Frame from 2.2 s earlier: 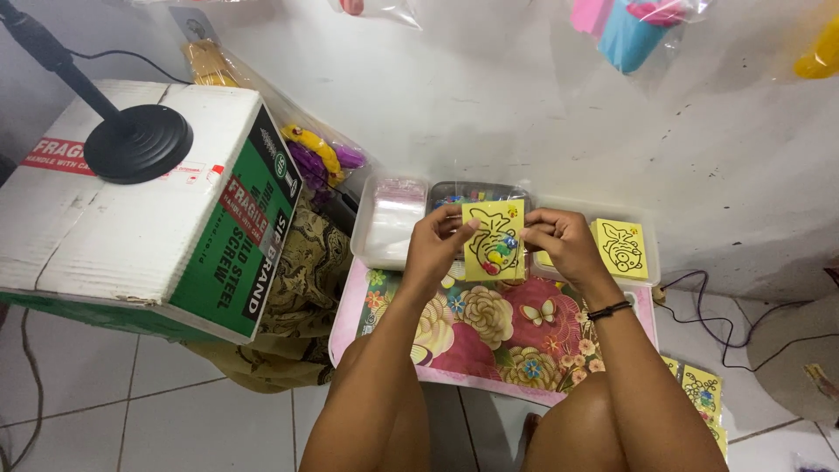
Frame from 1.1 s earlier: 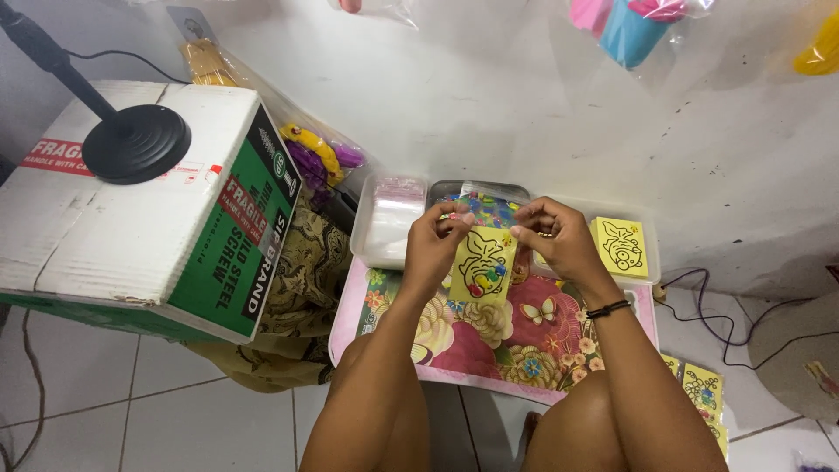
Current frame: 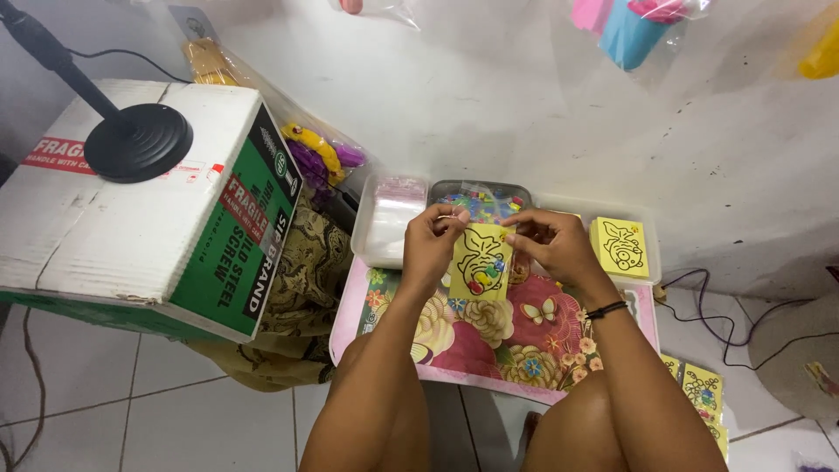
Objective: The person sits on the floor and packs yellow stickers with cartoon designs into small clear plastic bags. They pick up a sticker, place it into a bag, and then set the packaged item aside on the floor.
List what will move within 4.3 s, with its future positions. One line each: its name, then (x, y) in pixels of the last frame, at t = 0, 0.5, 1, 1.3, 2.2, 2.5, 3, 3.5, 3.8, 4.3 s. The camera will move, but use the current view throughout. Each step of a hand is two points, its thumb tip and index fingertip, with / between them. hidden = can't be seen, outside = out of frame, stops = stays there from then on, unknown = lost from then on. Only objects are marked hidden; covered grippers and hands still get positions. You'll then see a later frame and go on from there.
clear bag packed with yellow fish sticker and colorful bits: (481, 261) (485, 252) (481, 266) (482, 265) (488, 251) (487, 250) (489, 245) (489, 253) (491, 261) (490, 268)
left hand: (465, 217)/(463, 216) (456, 217)/(447, 204) (459, 213)/(438, 191) (465, 215)/(439, 193) (461, 222)/(444, 197) (462, 221)/(463, 212) (460, 228)/(458, 226) (460, 227)/(457, 230) (460, 223)/(462, 227) (463, 228)/(461, 238)
right hand: (509, 243)/(506, 226) (517, 234)/(512, 215) (506, 246)/(500, 221) (507, 246)/(501, 220) (517, 235)/(512, 209) (518, 234)/(513, 217) (518, 238)/(517, 227) (521, 236)/(519, 230) (524, 238)/(520, 230) (519, 241)/(516, 235)

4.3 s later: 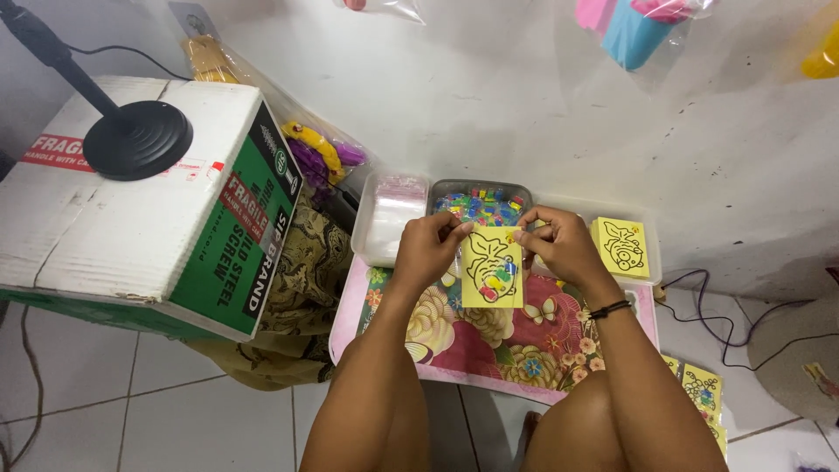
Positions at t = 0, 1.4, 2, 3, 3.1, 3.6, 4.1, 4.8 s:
clear bag packed with yellow fish sticker and colorful bits: (492, 266) (485, 285) (497, 276) (496, 252) (493, 252) (489, 246) (489, 248) (508, 249)
left hand: (464, 226)/(462, 235) (477, 243)/(467, 253) (479, 249)/(467, 250) (469, 238)/(463, 235) (466, 238)/(459, 236) (464, 234)/(457, 232) (463, 236)/(454, 238) (475, 247)/(473, 248)
right hand: (521, 239)/(518, 233) (517, 256)/(512, 266) (523, 245)/(519, 257) (522, 233)/(526, 233) (521, 234)/(524, 233) (518, 240)/(519, 230) (520, 241)/(518, 230) (534, 236)/(534, 232)

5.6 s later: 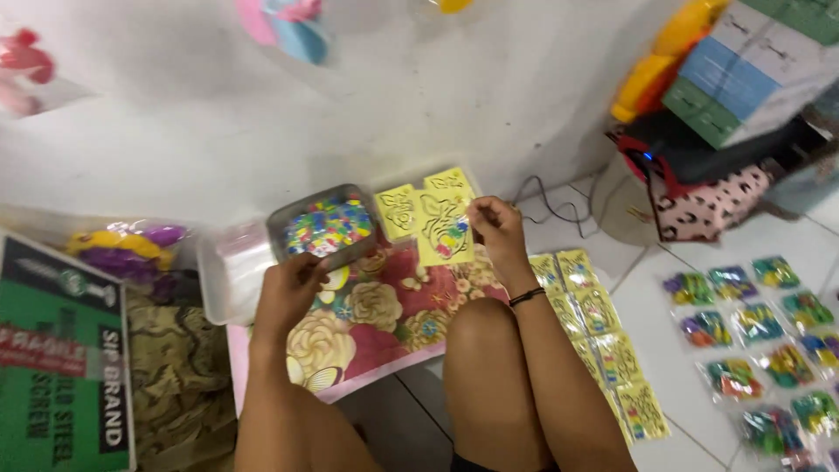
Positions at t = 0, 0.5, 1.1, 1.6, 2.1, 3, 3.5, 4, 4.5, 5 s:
clear bag packed with yellow fish sticker and colorful bits: (444, 227) (559, 296) (590, 373) (586, 330) (564, 300) (571, 328) (554, 291) stops
left hand: (328, 269)/(325, 272) (321, 277)/(319, 280) (316, 297)/(316, 289) (324, 302)/(322, 295) stops
right hand: (471, 209)/(471, 209) (575, 302)/(576, 307) (614, 383)/(610, 383) (607, 335)/(605, 333) (583, 295)/(581, 295) (587, 318)/(585, 318) (568, 283)/(568, 283) (562, 287)/(565, 280) (536, 310)/(541, 290) (536, 311)/(544, 287)

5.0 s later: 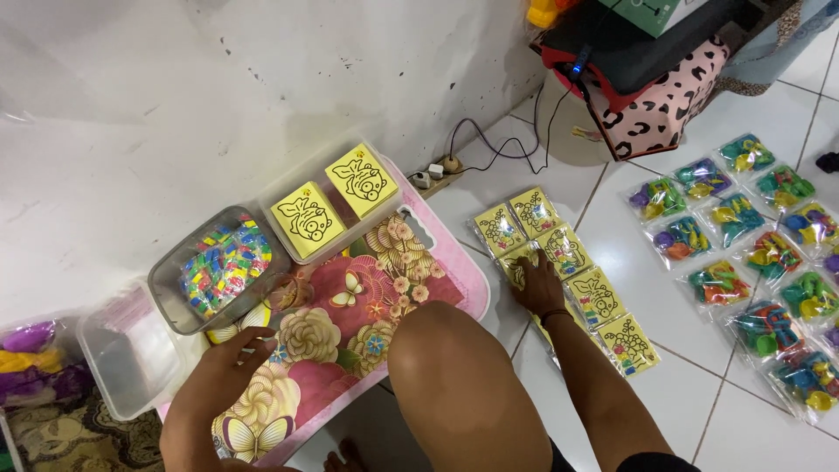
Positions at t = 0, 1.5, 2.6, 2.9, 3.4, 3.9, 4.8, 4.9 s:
clear bag packed with yellow fish sticker and colorful bits: (523, 266) (522, 265) (516, 289) hidden hidden hidden hidden hidden
left hand: (268, 350)/(271, 336) (270, 350)/(272, 333) (256, 330)/(260, 316) (213, 328)/(217, 312) (188, 299)/(200, 289) (170, 317)/(177, 322) (145, 331)/(146, 333) (141, 330)/(137, 333)
right hand: (516, 288)/(520, 262) (516, 281)/(520, 256) (453, 204)/(448, 191) (236, 283)/(230, 269) (310, 357)/(319, 336) (263, 382)/(273, 353) (217, 375)/(256, 351) (199, 365)/(240, 351)

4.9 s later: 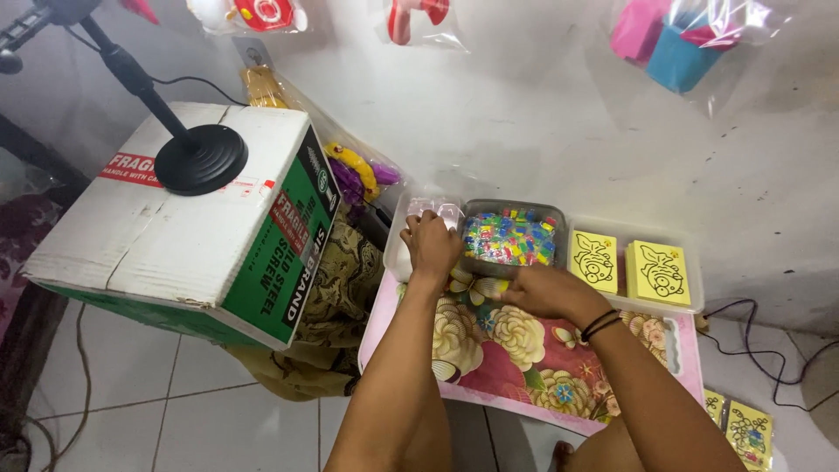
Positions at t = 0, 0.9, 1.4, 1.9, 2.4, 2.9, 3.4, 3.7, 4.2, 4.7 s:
small clear plastic bag: (434, 223) (544, 239) (542, 234) (530, 235) (525, 252) (530, 253) (536, 264) (544, 256) (540, 248) (567, 248)
left hand: (453, 233)/(443, 231) (517, 238)/(499, 208) (511, 251)/(491, 238) (503, 248)/(491, 249) (504, 248)/(491, 253) (506, 254)/(495, 254) (505, 263)/(499, 263) (504, 255)/(495, 261) (497, 253)/(491, 255) (503, 258)/(497, 257)
right hand: (505, 297)/(526, 312) (535, 238)/(534, 235) (530, 249)/(532, 243) (537, 235)/(539, 220) (559, 217)/(557, 228) (549, 232)/(535, 238) (542, 258)/(521, 251) (544, 247)/(538, 273) (585, 212)/(566, 237) (604, 266)/(609, 263)

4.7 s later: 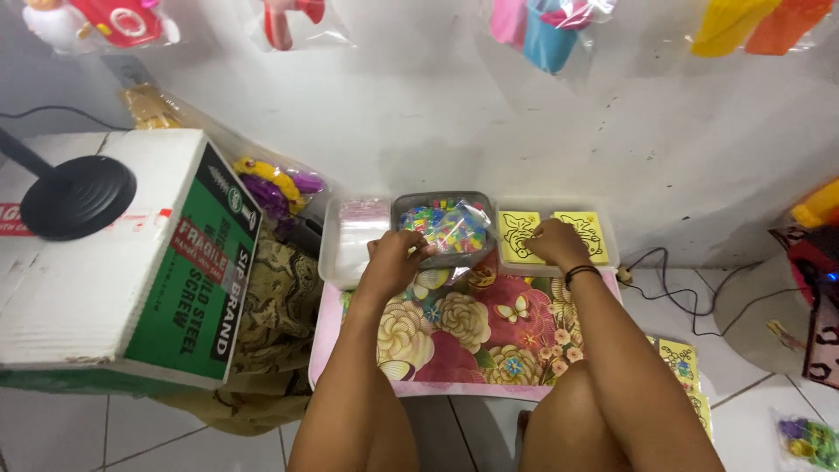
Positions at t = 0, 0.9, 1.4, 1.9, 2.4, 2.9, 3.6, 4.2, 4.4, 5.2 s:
small clear plastic bag: (455, 237) (455, 238) (458, 239) (454, 236) (451, 244) (451, 250) (451, 257) (446, 266) (440, 268) (429, 265)
yellow fish sticker card: (582, 235) (578, 229) (584, 234) (570, 192) (542, 175) (519, 211) (503, 237) (472, 258) (464, 260) (446, 243)
right hand: (530, 243)/(536, 238) (564, 247)/(579, 240) (565, 239)/(568, 241) (589, 202)/(575, 190) (558, 203)/(548, 171) (550, 199)/(544, 184) (520, 215)/(507, 207) (477, 231)/(468, 205) (472, 249)/(463, 203) (481, 220)/(487, 209)

